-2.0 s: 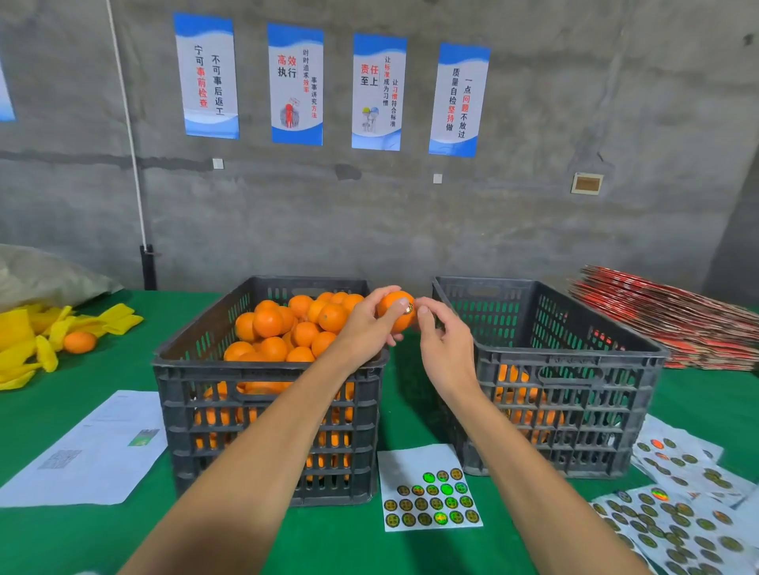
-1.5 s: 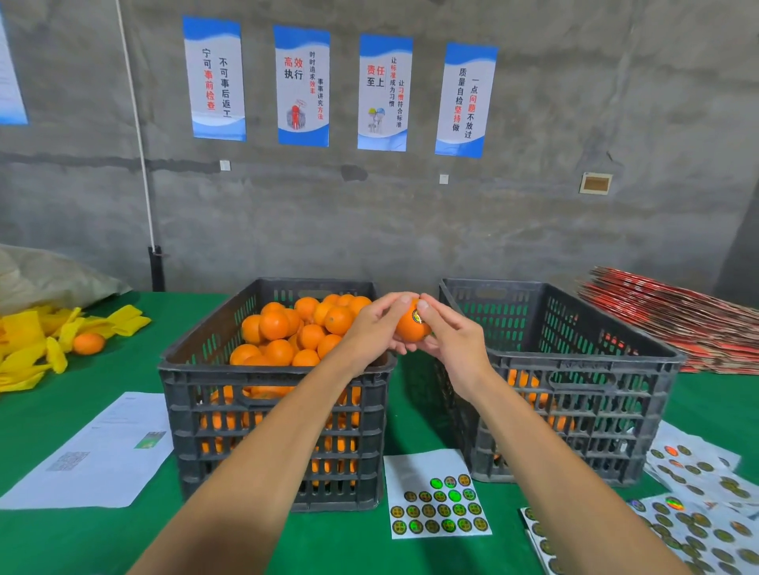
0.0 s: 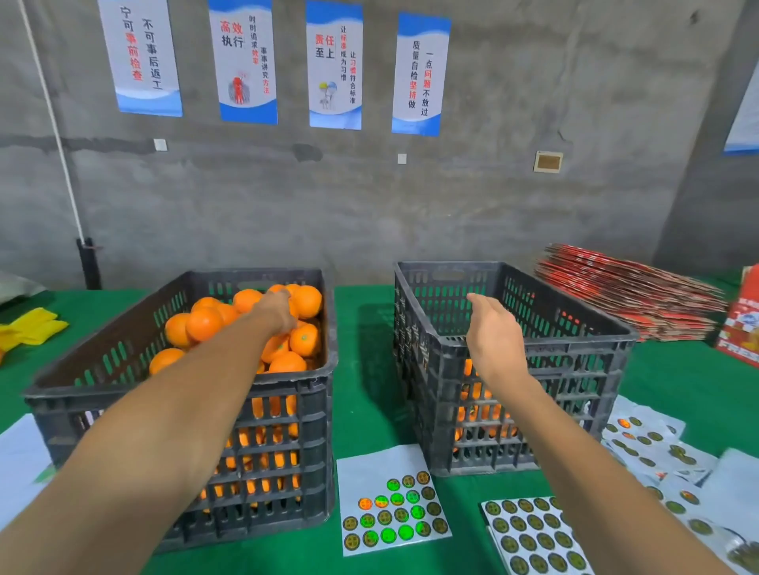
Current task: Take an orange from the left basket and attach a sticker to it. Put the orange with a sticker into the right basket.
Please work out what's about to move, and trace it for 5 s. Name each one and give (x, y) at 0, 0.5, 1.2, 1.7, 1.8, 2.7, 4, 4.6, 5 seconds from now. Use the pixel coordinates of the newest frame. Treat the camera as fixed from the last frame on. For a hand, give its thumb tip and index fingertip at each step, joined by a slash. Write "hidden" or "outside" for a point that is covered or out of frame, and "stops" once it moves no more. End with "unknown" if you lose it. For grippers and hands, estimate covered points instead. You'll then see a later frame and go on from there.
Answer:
orange: (282, 306) (347, 295) (361, 309) (360, 309) (360, 309) (361, 309) (448, 302) (441, 332) hidden
round holographic sticker: (365, 504) (365, 504) (365, 504) (365, 503) (365, 502) (373, 305) hidden hidden hidden
left hand: (296, 323)/(286, 291) (363, 305)/(337, 276) (374, 315)/(351, 281) (374, 314)/(350, 281) (375, 315)/(351, 282) (357, 292)/(370, 281) (321, 310)/(322, 298) (315, 316)/(311, 274) (312, 323)/(300, 281)
right hand: (488, 318)/(478, 292) (463, 308)/(460, 305) (362, 506)/(370, 495) (365, 497)/(364, 509) (366, 499)/(365, 510) (385, 302)/(392, 277) (435, 308)/(452, 285) (450, 303)/(462, 304) (450, 301)/(458, 310)

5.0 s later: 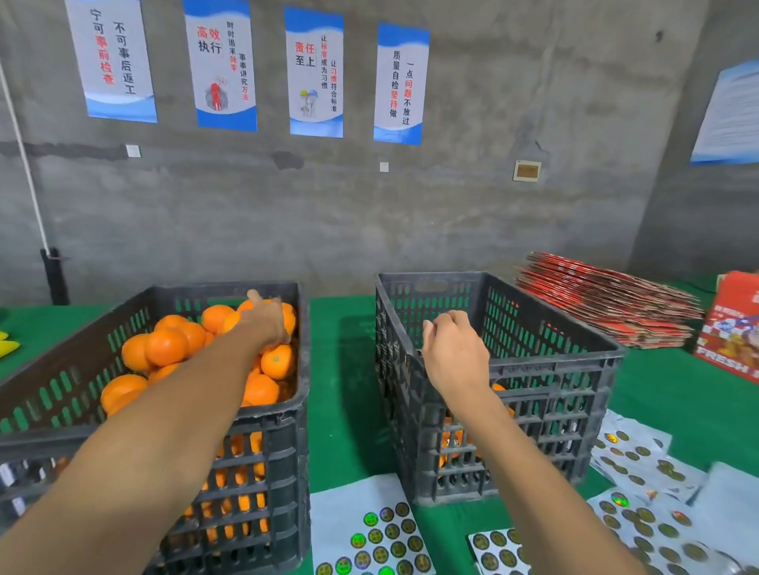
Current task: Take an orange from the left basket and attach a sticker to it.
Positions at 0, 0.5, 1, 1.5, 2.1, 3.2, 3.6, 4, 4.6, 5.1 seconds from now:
orange: (281, 319) (333, 312) (340, 326) (342, 327) (342, 330) (332, 323) (351, 328) (448, 311) hidden hidden
round holographic sticker: hidden (356, 546) (356, 546) (359, 534) (361, 520) hidden hidden (454, 298) hidden hidden
left hand: (286, 341)/(273, 296) (350, 327)/(316, 293) (356, 343)/(322, 303) (356, 345)/(325, 304) (359, 346)/(328, 306) (329, 306)/(337, 290) (351, 315)/(352, 291) (281, 352)/(283, 322) (281, 355)/(278, 345) (279, 373)/(283, 341)
right hand: (432, 318)/(440, 327) (432, 319)/(441, 330) (347, 520)/(351, 504) (350, 546)/(356, 528) (363, 517)/(364, 528) (331, 344)/(337, 313) (347, 352)/(363, 305) (439, 321)/(465, 290) (454, 316)/(455, 313) (453, 323)/(450, 328)

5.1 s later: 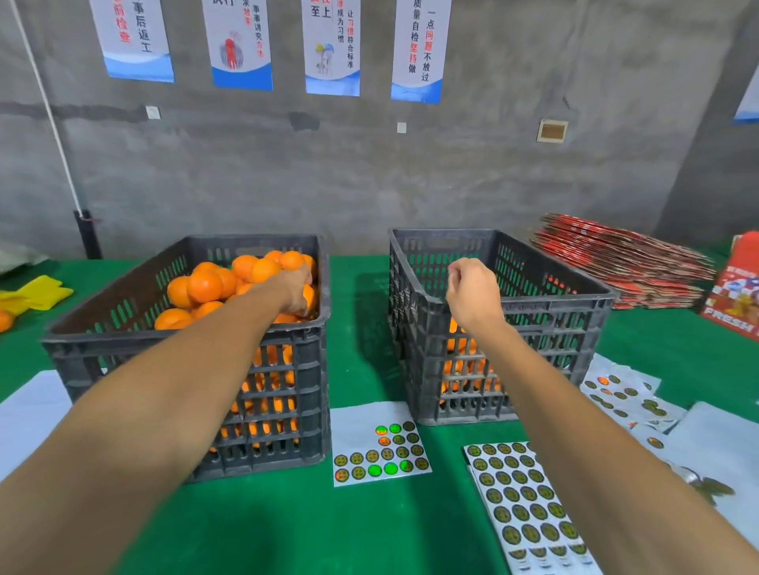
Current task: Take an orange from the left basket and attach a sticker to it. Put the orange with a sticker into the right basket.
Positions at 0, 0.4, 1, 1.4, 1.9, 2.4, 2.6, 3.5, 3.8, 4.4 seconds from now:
orange: (301, 299) (337, 253) (378, 294) (377, 294) (377, 296) (361, 269) (360, 269) (392, 275) (427, 267) (447, 278)
round holographic sticker: (381, 430) (381, 430) (382, 428) (382, 427) (383, 425) (391, 288) (379, 245) hidden hidden hidden
left hand: (303, 311)/(306, 284) (359, 263)/(333, 243) (398, 310)/(383, 288) (398, 309)/(383, 285) (398, 310)/(382, 282) (382, 283)/(374, 245) (378, 288)/(374, 247) (386, 282)/(379, 266) (321, 269)/(319, 264) (269, 318)/(281, 279)
right hand: (457, 266)/(455, 272) (416, 292)/(413, 291) (372, 433)/(383, 421) (381, 422)/(379, 429) (387, 421)/(381, 430) (403, 287)/(394, 293) (394, 246)/(391, 245) (384, 291)/(389, 249) (410, 276)/(427, 243) (445, 253)/(460, 238)

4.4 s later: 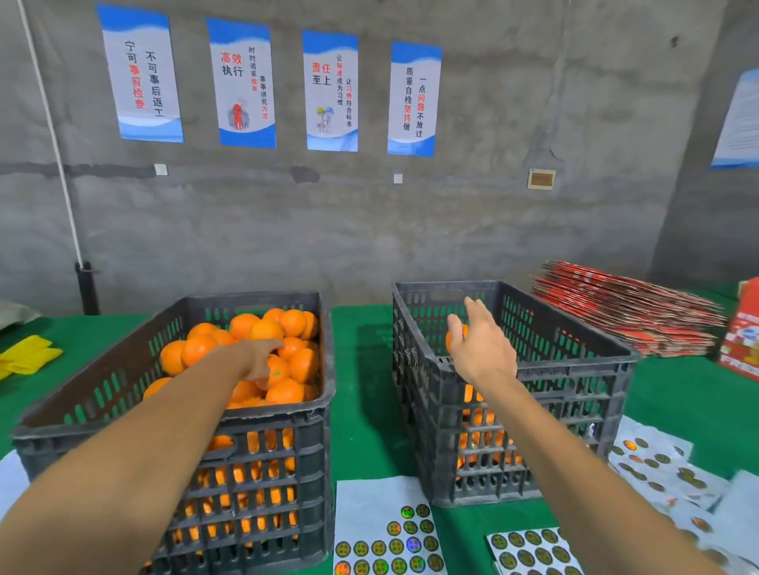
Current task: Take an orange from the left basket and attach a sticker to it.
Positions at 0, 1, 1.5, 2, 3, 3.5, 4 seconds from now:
left hand: (268, 386)/(281, 341) (396, 400)/(388, 347) (397, 409)/(392, 356) stops
right hand: (455, 315)/(469, 298) (408, 405)/(408, 397) (389, 545)/(398, 514) (388, 528)/(390, 527) (396, 523)/(395, 530) (395, 531)/(394, 516) (394, 525)/(398, 524)

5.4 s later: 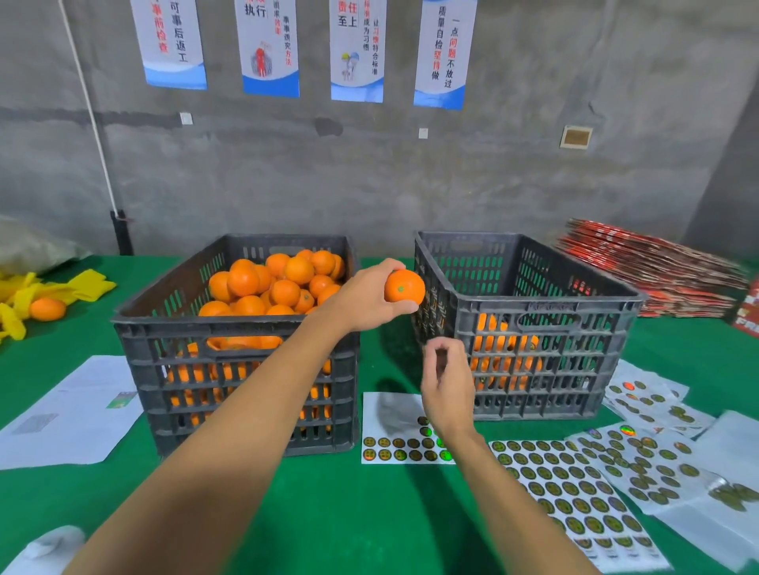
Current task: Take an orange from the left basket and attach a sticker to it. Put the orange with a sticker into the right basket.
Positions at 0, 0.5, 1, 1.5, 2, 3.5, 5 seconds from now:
orange: (404, 289) (393, 274) (390, 273) (473, 268) hidden hidden hidden
orange: (243, 280) (243, 280) (243, 280) (243, 280) (242, 275) (398, 285) (396, 282)
round holographic sticker: hidden (403, 270) (395, 268) (460, 272) hidden hidden hidden
left hand: (417, 306)/(406, 267) (408, 283)/(410, 253) (392, 260)/(400, 248) (321, 276)/(321, 258) (274, 287)/(269, 253) (412, 298)/(402, 265) (411, 290)/(399, 259)
right hand: (431, 350)/(427, 351) (412, 269)/(408, 268) (396, 272)/(400, 249) (478, 265)/(481, 249) (428, 248)/(440, 222) (415, 420)/(416, 421) (417, 419)/(416, 432)

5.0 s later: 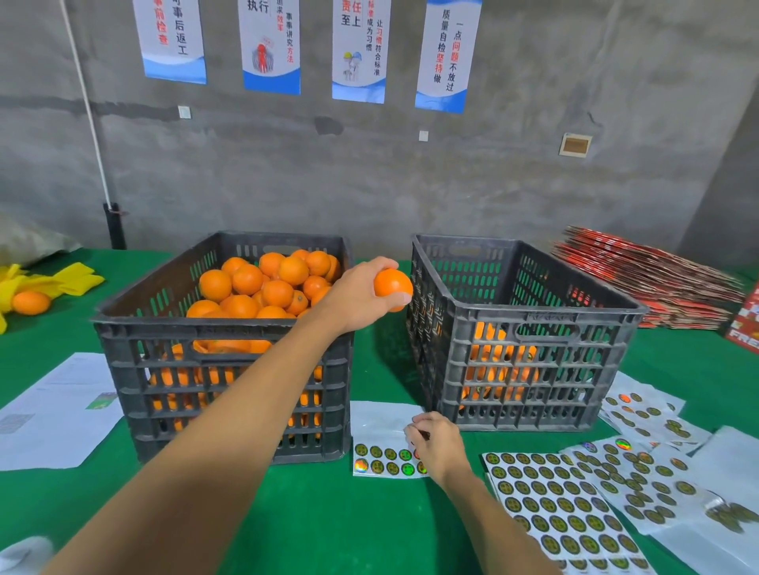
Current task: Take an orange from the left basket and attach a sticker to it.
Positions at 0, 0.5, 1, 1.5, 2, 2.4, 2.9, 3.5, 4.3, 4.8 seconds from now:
orange: (393, 287) (392, 287) (383, 277) (379, 276) (383, 280) (462, 266) hidden hidden hidden hidden
orange: (293, 270) (293, 270) (293, 270) (293, 270) (293, 270) (293, 270) (297, 264) (299, 263) (391, 273) (394, 281)
round holographic sticker: hidden (420, 416) (413, 268) (382, 263) hidden hidden hidden hidden hidden hidden
left hand: (408, 296)/(397, 263) (406, 295)/(395, 261) (397, 273)/(394, 251) (368, 257)/(391, 256) (381, 257)/(386, 254) (357, 258)/(358, 254) (309, 278)/(306, 247) (303, 271)/(304, 250) (403, 280)/(389, 251) (404, 279)/(397, 255)
right hand: (410, 428)/(409, 441) (424, 413)/(422, 425) (418, 268)/(417, 277) (388, 273)/(388, 265) (373, 294)/(389, 257) (455, 271)/(475, 250) (459, 263)/(470, 254) (463, 261)/(476, 258) (435, 345)/(422, 323) (413, 451)/(422, 438)

